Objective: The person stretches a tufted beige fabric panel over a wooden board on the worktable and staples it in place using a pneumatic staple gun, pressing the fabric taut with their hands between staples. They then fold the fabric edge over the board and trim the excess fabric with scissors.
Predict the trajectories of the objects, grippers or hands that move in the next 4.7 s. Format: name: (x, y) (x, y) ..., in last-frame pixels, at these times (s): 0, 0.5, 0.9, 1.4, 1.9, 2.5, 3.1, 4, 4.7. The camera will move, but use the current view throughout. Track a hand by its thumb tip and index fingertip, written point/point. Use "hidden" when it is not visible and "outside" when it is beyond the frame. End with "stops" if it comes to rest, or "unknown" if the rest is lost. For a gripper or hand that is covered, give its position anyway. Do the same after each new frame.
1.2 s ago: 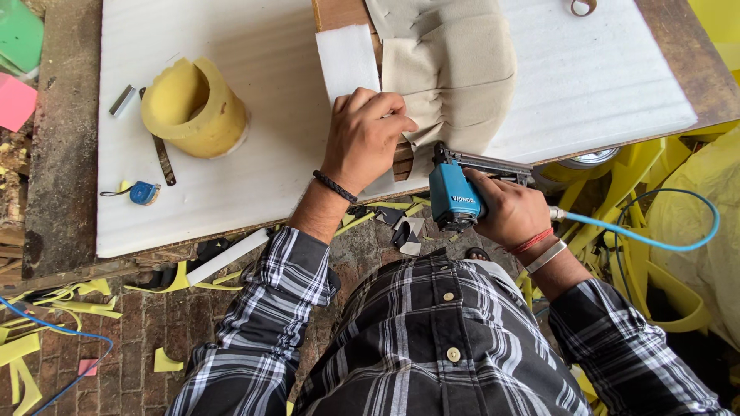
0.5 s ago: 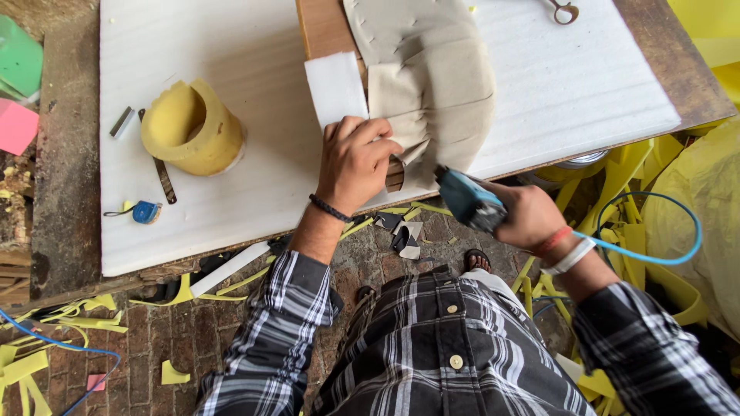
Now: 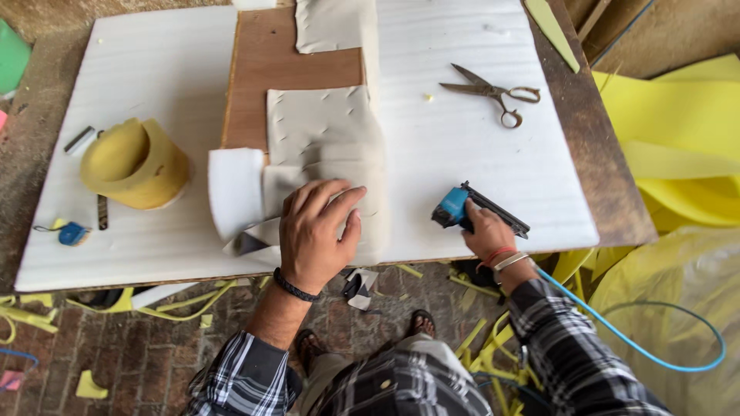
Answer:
large metal scissors: (494, 92) (494, 92) (487, 87) (450, 154) (388, 286) (324, 297) (312, 294) (308, 306) (334, 290)
left hand: (353, 213)/(360, 190) (365, 202)/(362, 176) (358, 199)/(355, 174) (351, 209)/(350, 188) (307, 241)/(294, 241) (306, 235)/(294, 239) (307, 229)/(294, 234) (305, 230)/(293, 236) (307, 239)/(302, 250)
right hand: (464, 233)/(467, 197) (500, 133)/(497, 111) (483, 125)/(496, 111) (436, 187)/(435, 184) (405, 333)/(404, 322) (323, 331)/(332, 330) (301, 327)/(312, 333) (291, 335)/(306, 343) (333, 326)/(346, 327)

